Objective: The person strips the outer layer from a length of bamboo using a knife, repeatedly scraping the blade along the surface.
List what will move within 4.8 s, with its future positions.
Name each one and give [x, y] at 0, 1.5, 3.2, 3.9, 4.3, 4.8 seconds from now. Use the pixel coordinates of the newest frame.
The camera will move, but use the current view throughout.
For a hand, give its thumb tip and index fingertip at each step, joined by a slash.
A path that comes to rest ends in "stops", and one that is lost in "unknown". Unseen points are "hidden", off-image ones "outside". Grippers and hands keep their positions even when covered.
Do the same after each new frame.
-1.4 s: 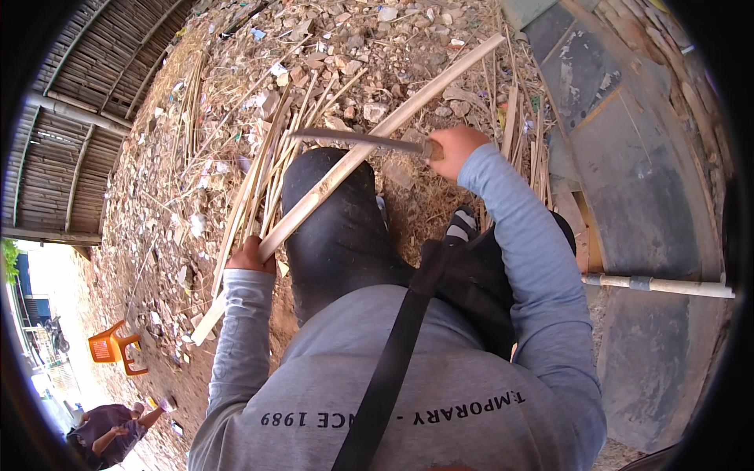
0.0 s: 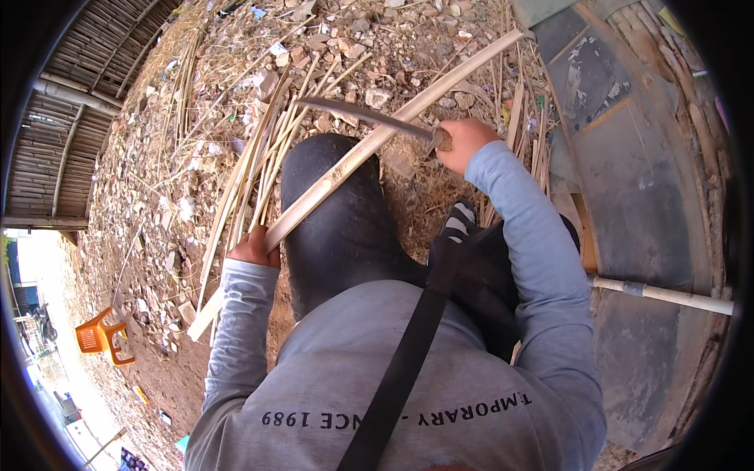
long knife with wooden handle: [383, 120] [393, 106] [392, 114] [393, 108] [404, 100] [398, 121]
right hand: [442, 148]/[446, 138] [445, 146]/[456, 123] [458, 141]/[462, 133] [455, 142]/[461, 133] [460, 139]/[462, 133] [462, 153]/[467, 144]

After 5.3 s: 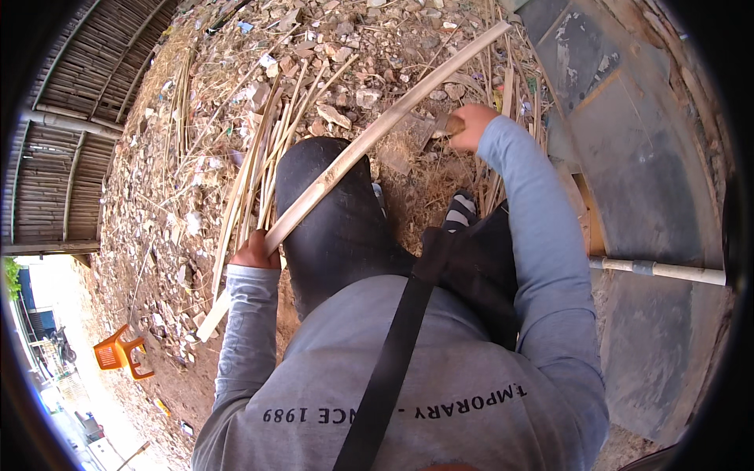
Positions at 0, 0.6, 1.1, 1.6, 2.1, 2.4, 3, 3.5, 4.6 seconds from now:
long knife with wooden handle: [412, 111] [396, 105] [427, 103] [423, 85] [406, 89] [414, 88] [392, 103] [414, 100] [376, 116]
right hand: [457, 142]/[457, 135] [458, 139]/[460, 130] [462, 136]/[465, 127] [480, 128]/[481, 117] [462, 132]/[468, 124] [468, 129]/[472, 120] [460, 132]/[463, 125] [459, 136]/[463, 127] [446, 143]/[448, 137]

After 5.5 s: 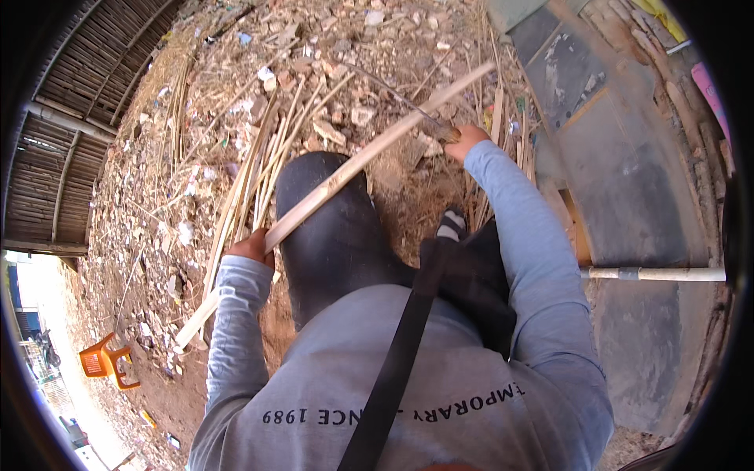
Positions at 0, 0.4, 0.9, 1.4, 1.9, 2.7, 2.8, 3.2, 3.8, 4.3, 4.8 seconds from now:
long knife with wooden handle: [406, 102] [408, 108] [363, 140] [376, 116] [371, 127] [369, 120] [369, 121] [375, 109] [439, 75] [453, 74] [454, 73]
long flat bamboo strip: [330, 187] [334, 181] [340, 174] [337, 175] [333, 179] [333, 177] [331, 178] [335, 172] stops
right hand: [446, 153]/[448, 147] [444, 149]/[447, 143] [429, 164]/[432, 154] [425, 154]/[435, 132] [432, 147]/[439, 129] [431, 145]/[433, 126] [432, 142]/[433, 121] [424, 148]/[434, 137] [443, 139]/[447, 140] [451, 131]/[452, 134] [454, 132]/[454, 136]

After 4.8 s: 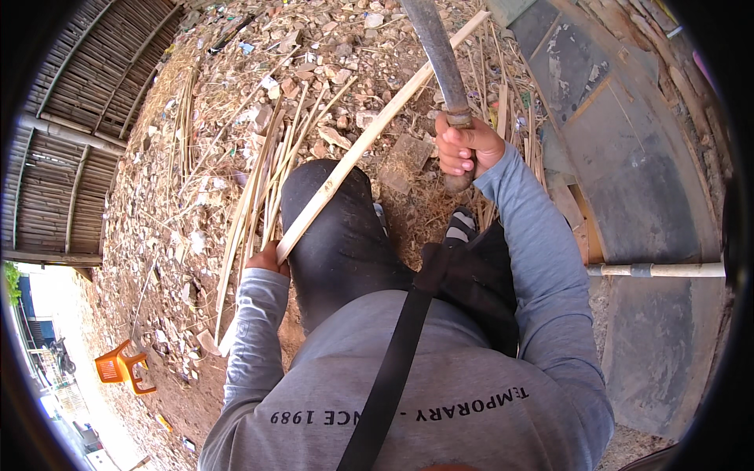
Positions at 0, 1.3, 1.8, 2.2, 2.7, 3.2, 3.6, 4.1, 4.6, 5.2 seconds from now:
long knife with wooden handle: [447, 73] [376, 118] [385, 121] [386, 128] [416, 102] [402, 97] [363, 142] [376, 128] [369, 128] [370, 133]
long flat bamboo strip: [339, 173] [337, 178] [335, 180] [338, 185] [342, 178] [339, 180] [344, 187] stops
right hand: [450, 133]/[451, 138] [421, 153]/[430, 133] [428, 151]/[433, 136] [431, 158]/[435, 146] [439, 141]/[450, 131] [440, 139]/[453, 124] [416, 160]/[428, 145] [423, 159]/[436, 146] [416, 159]/[426, 141] [425, 157]/[434, 142]

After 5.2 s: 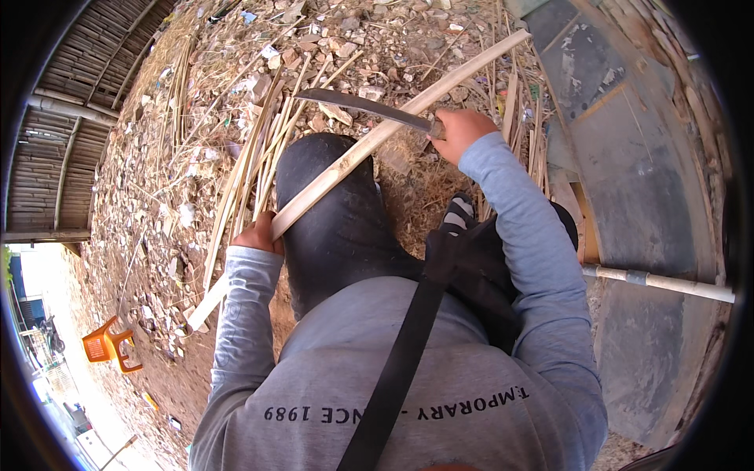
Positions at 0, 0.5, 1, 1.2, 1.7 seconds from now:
long knife with wooden handle: [377, 108] [390, 98] [385, 106] [362, 121] [415, 82]
right hand: [434, 139]/[445, 125] [437, 136]/[445, 120] [439, 141]/[448, 129] [427, 151]/[435, 139] [454, 128]/[459, 121]

